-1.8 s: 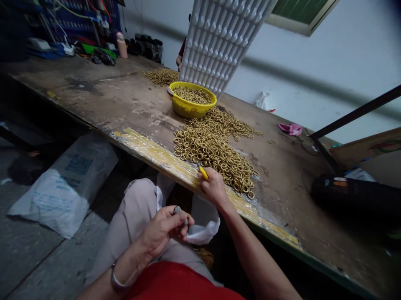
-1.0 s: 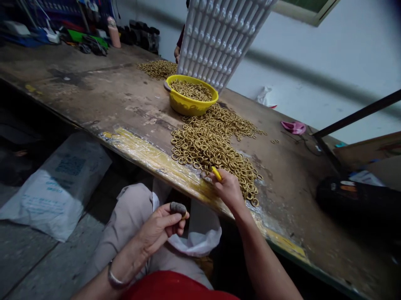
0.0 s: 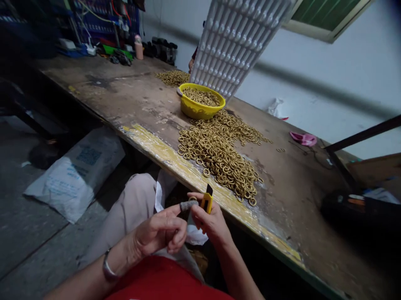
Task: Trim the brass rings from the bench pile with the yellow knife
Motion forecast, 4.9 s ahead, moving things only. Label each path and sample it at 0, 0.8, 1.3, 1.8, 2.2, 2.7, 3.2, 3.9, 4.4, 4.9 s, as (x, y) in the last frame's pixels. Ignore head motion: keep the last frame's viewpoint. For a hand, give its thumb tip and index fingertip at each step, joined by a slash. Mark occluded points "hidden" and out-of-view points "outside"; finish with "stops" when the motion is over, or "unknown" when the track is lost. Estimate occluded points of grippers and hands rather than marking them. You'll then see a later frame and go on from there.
yellow utility knife: (207, 202) (206, 203) (210, 199) (210, 180) (219, 187) stops
left hand: (180, 222)/(196, 209) (167, 212)/(184, 225) (173, 220)/(186, 218) (180, 234)/(173, 226) (176, 233)/(177, 218) (171, 237)/(178, 214) (169, 229)/(174, 215) (171, 266)/(172, 260) (166, 270)/(158, 277) (158, 246)/(180, 227)
right hand: (191, 205)/(188, 195) (190, 203)/(187, 203) (193, 198)/(193, 192) (210, 185)/(212, 179) (173, 211)/(171, 212) (169, 209)/(169, 211) (165, 211)/(166, 213) (172, 222)/(176, 225) (173, 232)/(164, 230) (174, 218)/(171, 200)

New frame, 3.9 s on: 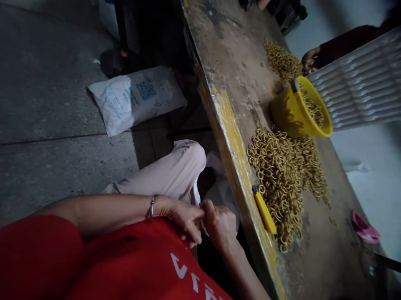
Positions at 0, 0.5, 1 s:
left hand: (201, 247)/(200, 241) (203, 251)/(189, 247) (206, 227)/(221, 222)
right hand: (204, 205)/(205, 209) (199, 213)/(191, 204) (228, 215)/(236, 197)

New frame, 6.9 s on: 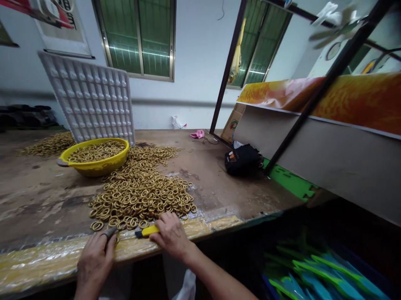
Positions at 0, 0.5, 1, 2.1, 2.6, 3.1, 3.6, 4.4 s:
yellow utility knife: (150, 231) (162, 225) (145, 278) outside outside (102, 255) (102, 240) (142, 287)
brass ring: (117, 238) (121, 271) (132, 298) outside outside hidden hidden hidden
brass ring: hidden (109, 247) (109, 247) (109, 247) (109, 247) hidden hidden outside
left hand: (115, 236)/(112, 244) (119, 266)/(118, 258) (131, 299)/(131, 288) outside outside outside outside outside
right hand: (150, 237)/(157, 230) (151, 241)/(155, 235) outside outside outside (114, 253)/(112, 253) (111, 241)/(114, 242) outside

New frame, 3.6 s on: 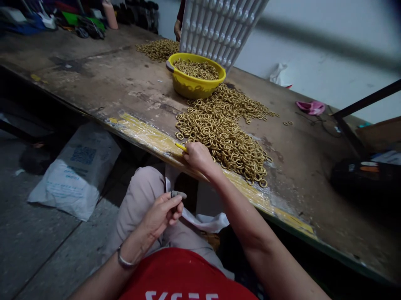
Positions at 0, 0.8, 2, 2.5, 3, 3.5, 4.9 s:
yellow utility knife: (182, 148) (212, 201) (212, 159) (220, 189) (226, 208) (206, 215) (219, 204)
brass ring: hidden (196, 206) (188, 199) hidden hidden hidden hidden
brass ring: hidden hidden hidden (200, 196) (198, 204) (197, 198) (197, 213)
left hand: (184, 196)/(179, 202) (202, 216)/(200, 213) (193, 201)/(187, 202) (194, 192)/(189, 195) (200, 216)/(194, 216) (196, 212)/(193, 214) (197, 217)/(195, 215)
right hand: (188, 153)/(188, 155) (200, 203)/(199, 211) (217, 164)/(215, 166) (207, 196)/(210, 202) (211, 208)/(206, 208) (212, 218)/(205, 216) (200, 211)/(200, 213)

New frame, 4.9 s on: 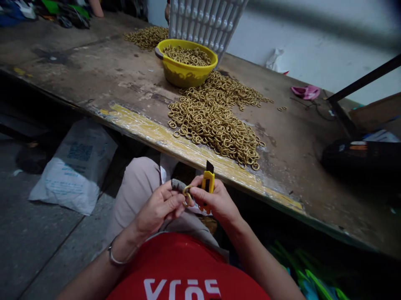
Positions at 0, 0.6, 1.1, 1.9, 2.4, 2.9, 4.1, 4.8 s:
yellow utility knife: (208, 183) (197, 200) (206, 173) (204, 167) (198, 194) (205, 153) (200, 191) (194, 193)
brass ring: hidden hidden hidden (184, 172) (188, 186) (187, 193) hidden hidden
brass ring: hidden hidden hidden hidden hidden hidden (188, 191) (186, 183)
left hand: (186, 195)/(186, 195) (184, 193)/(181, 198) (184, 204)/(179, 208) (178, 172)/(181, 176) (188, 191)/(184, 196) (189, 196)/(183, 205) (185, 196)/(186, 198) (187, 188)/(183, 192)
right hand: (190, 189)/(191, 193) (202, 203)/(193, 200) (208, 177)/(206, 179) (190, 172)/(188, 177) (203, 196)/(195, 195) (209, 157)/(206, 158) (187, 181)/(191, 194) (200, 196)/(196, 199)

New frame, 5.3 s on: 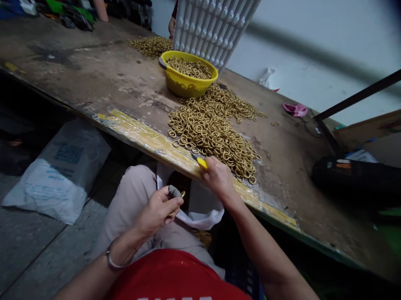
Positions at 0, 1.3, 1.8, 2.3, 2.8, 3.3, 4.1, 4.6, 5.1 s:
yellow utility knife: (202, 163) (194, 204) (203, 175) (184, 144) (198, 182) (194, 213) (221, 201) (215, 201) (199, 207)
brass ring: hidden (185, 198) (184, 225) (176, 198) (179, 200) (185, 205) hidden hidden hidden
left hand: (184, 198)/(177, 202) (186, 206)/(185, 209) (183, 229)/(176, 239) (177, 203)/(178, 206) (180, 205)/(181, 210) (186, 212)/(183, 221) (190, 204)/(188, 196) (198, 212)/(197, 213) (190, 210)/(190, 214)
right hand: (207, 168)/(205, 168) (199, 209)/(195, 209) (210, 182)/(206, 180) (189, 149)/(189, 149) (200, 184)/(194, 180) (200, 214)/(195, 214) (205, 200)/(203, 203) (199, 204)/(198, 211) (202, 208)/(195, 206)

